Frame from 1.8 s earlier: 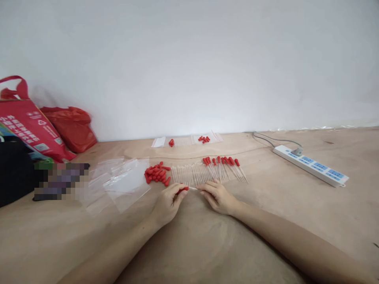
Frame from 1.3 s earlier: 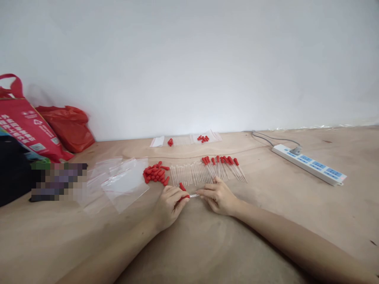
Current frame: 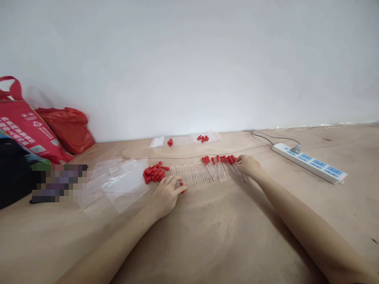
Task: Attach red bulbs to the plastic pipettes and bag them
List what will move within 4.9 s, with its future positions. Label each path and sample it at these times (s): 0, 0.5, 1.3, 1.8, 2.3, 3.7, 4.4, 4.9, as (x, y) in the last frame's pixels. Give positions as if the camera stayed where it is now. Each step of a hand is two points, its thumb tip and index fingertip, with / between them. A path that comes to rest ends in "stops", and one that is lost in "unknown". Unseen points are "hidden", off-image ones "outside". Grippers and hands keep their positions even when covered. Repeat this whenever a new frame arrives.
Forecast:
red rubber bulb: (182, 188) (182, 190) (178, 189) (178, 187) (178, 186) (182, 198) (220, 156) (220, 160)
clear plastic pipette: hidden hidden hidden (197, 180) (193, 185) (195, 194) (228, 166) (225, 171)
left hand: (175, 190)/(187, 189) (179, 190)/(184, 191) (182, 191)/(182, 191) (180, 189)/(175, 189) (181, 187)/(183, 183) (187, 198)/(188, 199) (175, 185)/(173, 179) (171, 183)/(168, 180)
right hand: (237, 164)/(237, 163) (226, 165)/(225, 166) (225, 168)/(226, 170) (206, 183)/(199, 181) (202, 190)/(195, 188) (201, 195)/(195, 196) (227, 164)/(226, 168) (222, 167)/(223, 169)

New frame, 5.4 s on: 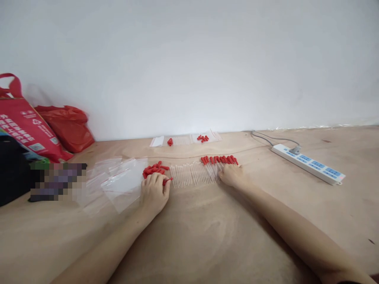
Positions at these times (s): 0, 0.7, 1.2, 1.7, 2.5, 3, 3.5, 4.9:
red rubber bulb: (166, 181) (182, 188) (181, 188) (183, 197) (184, 198) (227, 161) (220, 160) hidden
clear plastic pipette: hidden (195, 187) (195, 188) (195, 195) (197, 197) hidden hidden hidden
left hand: (168, 180)/(167, 181) (181, 191)/(186, 189) (183, 190)/(184, 190) (186, 197)/(188, 199) (188, 200)/(189, 200) (183, 195)/(184, 193) stops
right hand: (222, 170)/(224, 173) (200, 192)/(192, 189) (198, 194)/(192, 190) (203, 194)/(192, 194) (197, 200)/(196, 201) (226, 164)/(226, 163) (220, 166)/(221, 167) (207, 180)/(206, 181)

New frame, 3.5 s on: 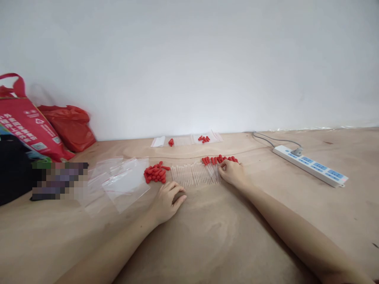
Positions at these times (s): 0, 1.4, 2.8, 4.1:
red rubber bulb: hidden (185, 194) (185, 197) (223, 159)
clear plastic pipette: hidden (203, 176) (197, 196) hidden
right hand: (221, 167)/(222, 168) (209, 180)/(207, 182) (202, 195)/(202, 199) (223, 166)/(223, 166)

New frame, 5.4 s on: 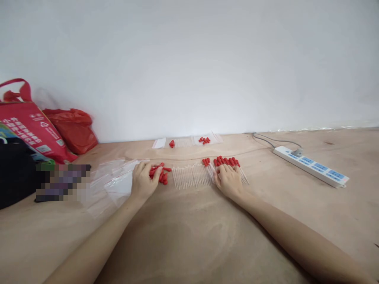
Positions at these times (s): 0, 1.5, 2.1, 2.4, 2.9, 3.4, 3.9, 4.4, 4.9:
red rubber bulb: hidden (185, 194) (185, 198) (185, 193) (226, 157) (223, 158) hidden hidden hidden
clear plastic pipette: hidden (198, 195) (197, 197) (196, 192) (233, 168) hidden hidden hidden hidden
left hand: (161, 169)/(160, 168) (188, 195)/(189, 196) (190, 199)/(190, 201) (188, 195)/(189, 194) (187, 196)/(189, 197) (187, 196)/(189, 197) (179, 184)/(178, 185) (161, 172)/(158, 174) (188, 196)/(187, 192)
right hand: (216, 172)/(218, 174) (203, 196)/(196, 196) (199, 198)/(197, 202) (198, 193)/(197, 196) (232, 162)/(230, 161) (222, 165)/(222, 168) (218, 168)/(218, 171) (218, 165)/(221, 167) (207, 188)/(206, 189)

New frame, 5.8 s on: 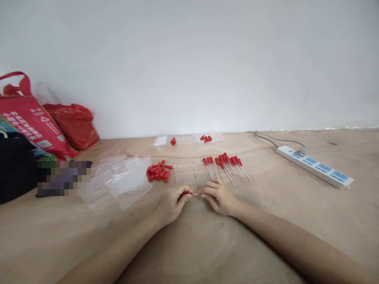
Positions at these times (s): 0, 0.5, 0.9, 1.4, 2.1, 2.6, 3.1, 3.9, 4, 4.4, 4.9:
red rubber bulb: (188, 194) (188, 198) (188, 192) (230, 152) hidden hidden hidden hidden hidden hidden hidden
clear plastic pipette: (200, 194) (200, 196) (199, 192) (237, 162) hidden hidden hidden hidden hidden hidden hidden
red rubber bulb: hidden hidden hidden hidden hidden (174, 173) (192, 194) (189, 187) (189, 187) (188, 187) (188, 192)
clear plastic pipette: hidden hidden hidden hidden hidden hidden (205, 182) (203, 187) (203, 187) (202, 188) (199, 192)
red rubber bulb: hidden hidden hidden hidden hidden hidden (187, 196) (182, 190) (182, 190) (182, 190) hidden
left hand: (190, 194)/(192, 197) (192, 198)/(193, 200) (191, 194)/(193, 195) (186, 194)/(188, 195) (175, 179)/(171, 181) (174, 176)/(172, 177) (193, 199)/(192, 192) (185, 189)/(190, 187) (185, 189)/(190, 187) (187, 190)/(191, 187) (189, 193)/(192, 193)
right hand: (203, 196)/(199, 197) (202, 197)/(199, 200) (197, 195)/(195, 196) (233, 158)/(232, 158) (215, 166)/(218, 171) (215, 165)/(218, 171) (210, 186)/(205, 184) (206, 190)/(204, 190) (206, 189)/(204, 189) (205, 192)/(202, 192) (203, 196)/(200, 197)

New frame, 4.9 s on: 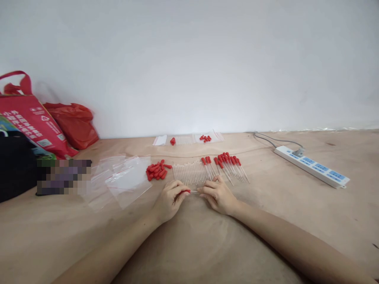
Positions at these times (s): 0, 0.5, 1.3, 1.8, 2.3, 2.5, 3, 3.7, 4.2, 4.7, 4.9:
red rubber bulb: (187, 191) (187, 194) (187, 196) (220, 158) hidden hidden hidden hidden hidden hidden hidden
clear plastic pipette: (198, 191) (198, 193) (198, 195) (226, 169) hidden hidden hidden hidden hidden hidden hidden
clear plastic pipette: hidden hidden hidden hidden hidden hidden hidden hidden (196, 184) (196, 190) (197, 193)
left hand: (188, 191)/(191, 192) (190, 194)/(191, 196) (191, 196)/(191, 198) (184, 190)/(185, 187) (185, 191)/(186, 190) (184, 190)/(186, 190) (184, 190)/(186, 189) (183, 189)/(183, 190) (182, 187)/(186, 185) (186, 192)/(187, 193) (187, 195)/(188, 197)
right hand: (202, 194)/(199, 196) (202, 193)/(199, 196) (197, 195)/(198, 200) (223, 165)/(218, 164) (221, 167)/(220, 168) (218, 167)/(216, 167) (216, 169)/(217, 172) (218, 170)/(219, 170) (205, 187)/(197, 183) (202, 193)/(194, 192) (203, 193)/(195, 194)

